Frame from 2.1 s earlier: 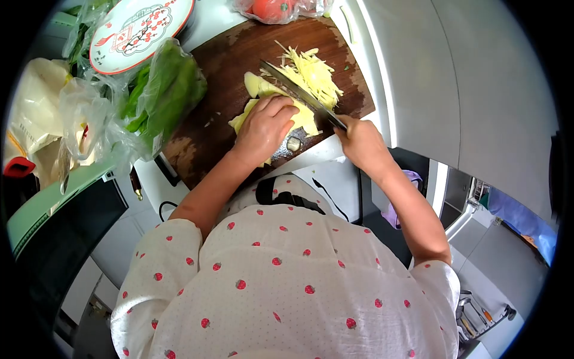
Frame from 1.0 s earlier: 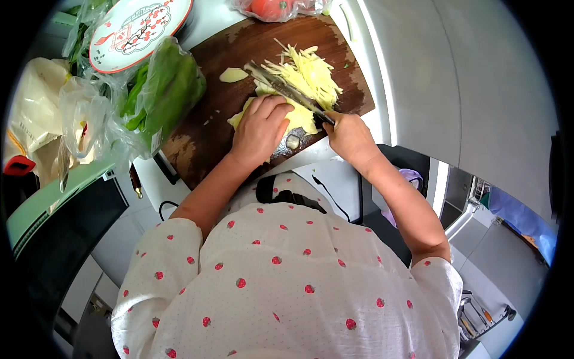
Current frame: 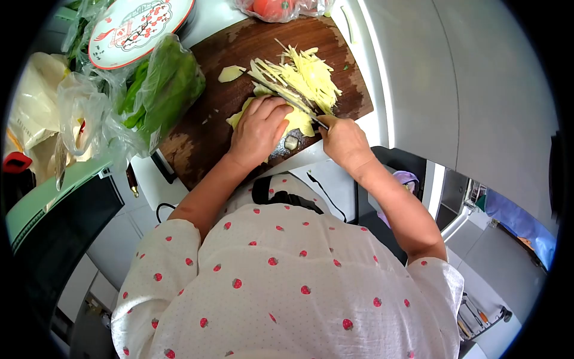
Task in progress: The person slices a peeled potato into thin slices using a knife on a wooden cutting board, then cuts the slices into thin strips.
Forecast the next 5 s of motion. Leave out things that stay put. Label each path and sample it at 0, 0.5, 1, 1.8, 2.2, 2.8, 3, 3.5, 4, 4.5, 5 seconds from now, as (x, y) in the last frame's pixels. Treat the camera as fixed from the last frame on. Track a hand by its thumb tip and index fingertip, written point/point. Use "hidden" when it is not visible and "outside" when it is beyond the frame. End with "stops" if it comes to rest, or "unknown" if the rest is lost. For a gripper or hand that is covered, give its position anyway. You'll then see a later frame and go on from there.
kitchen knife: (287, 99) (301, 116) (297, 107) (289, 105) (295, 107) (293, 97) (296, 112) (299, 78) (304, 89) (304, 101) (300, 99)
left hand: (285, 123)/(288, 109) (280, 125)/(283, 110) (279, 126)/(283, 111) (281, 125)/(284, 111) (279, 128)/(282, 114) (278, 125)/(282, 114) (279, 125)/(282, 114) (272, 121)/(276, 110) (231, 76)/(231, 69) (262, 125)/(265, 116) (281, 143)/(276, 116)
right hand: (328, 131)/(324, 125) (352, 155)/(344, 141) (343, 146)/(336, 135) (326, 134)/(323, 126) (336, 143)/(335, 133) (328, 133)/(326, 126) (340, 149)/(336, 140) (327, 117)/(335, 119) (333, 127)/(334, 125) (332, 133)/(329, 121) (316, 141)/(317, 131)

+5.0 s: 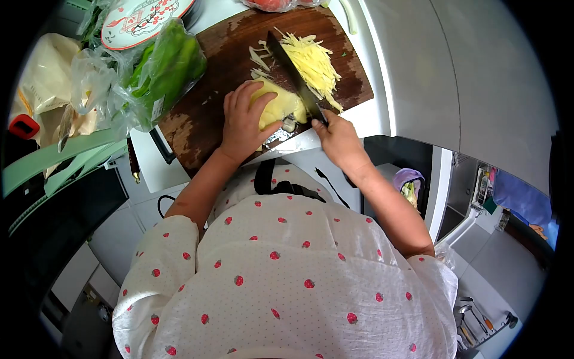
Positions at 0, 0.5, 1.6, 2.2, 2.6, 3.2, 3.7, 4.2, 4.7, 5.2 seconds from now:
kitchen knife: (298, 81) (288, 92) (288, 97) (290, 105) (282, 87) (288, 96) (283, 90) (278, 86) (284, 91) (289, 108)
stack of potato slices: (272, 106) (259, 106) stops
left hand: (278, 124)/(273, 96) (277, 117)/(278, 104) (275, 113)/(278, 98) (275, 114)/(277, 100) (276, 113)/(279, 99) (275, 116)/(277, 100) (276, 115)/(278, 98) (275, 114)/(277, 97) (277, 116)/(277, 99) (271, 115)/(268, 100)
right hand: (314, 121)/(316, 113) (327, 127)/(321, 107) (341, 130)/(325, 107) (346, 134)/(331, 113) (329, 117)/(317, 101) (334, 128)/(325, 110) (333, 117)/(321, 103) (325, 114)/(316, 103) (327, 116)/(320, 105) (347, 135)/(334, 117)

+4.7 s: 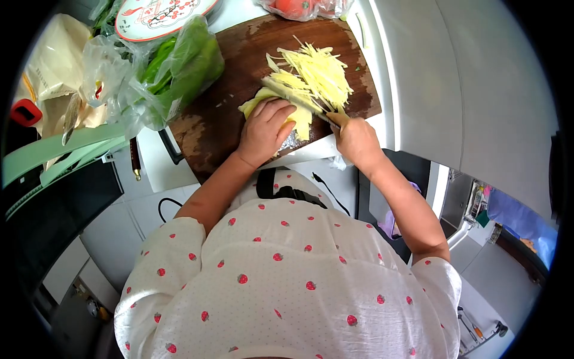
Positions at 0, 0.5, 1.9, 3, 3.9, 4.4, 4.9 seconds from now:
kitchen knife: (298, 101) (303, 118) (301, 106) (301, 113) (290, 89) (293, 115) (296, 116)
right hand: (338, 128)/(331, 117) (357, 149)/(346, 131) (346, 132)/(337, 123) (350, 144)/(343, 133) (329, 123)/(325, 118) (346, 145)/(338, 131) (345, 146)/(338, 132)

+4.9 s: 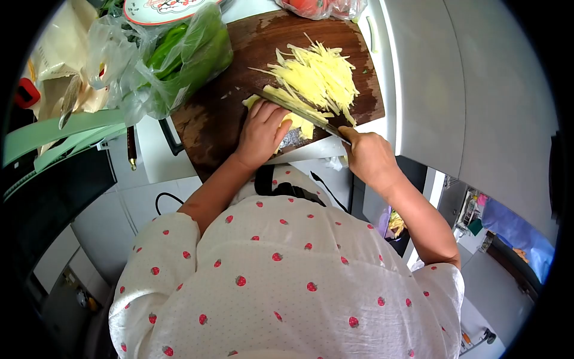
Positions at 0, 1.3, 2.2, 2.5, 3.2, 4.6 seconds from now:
kitchen knife: (301, 114) (307, 77) (298, 90) (307, 116) (294, 99) (300, 119)
left hand: (286, 123)/(289, 109) (306, 138)/(304, 117) (289, 128)/(288, 111) (284, 127)/(286, 113) stops
right hand: (349, 147)/(343, 133) (334, 115)/(335, 110) (330, 126)/(329, 118) (350, 146)/(343, 129) (329, 127)/(323, 112) (353, 153)/(342, 134)

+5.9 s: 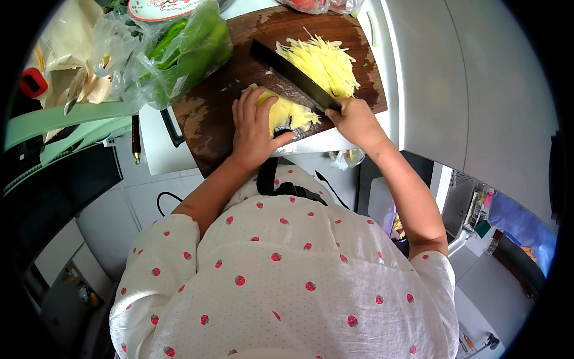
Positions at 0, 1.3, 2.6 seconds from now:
kitchen knife: (297, 77) (305, 104) (304, 103)
left hand: (285, 132)/(273, 98) (289, 114)/(289, 96) (289, 111)/(290, 96)
right hand: (327, 112)/(330, 111) (361, 138)/(348, 117) (352, 133)/(343, 119)

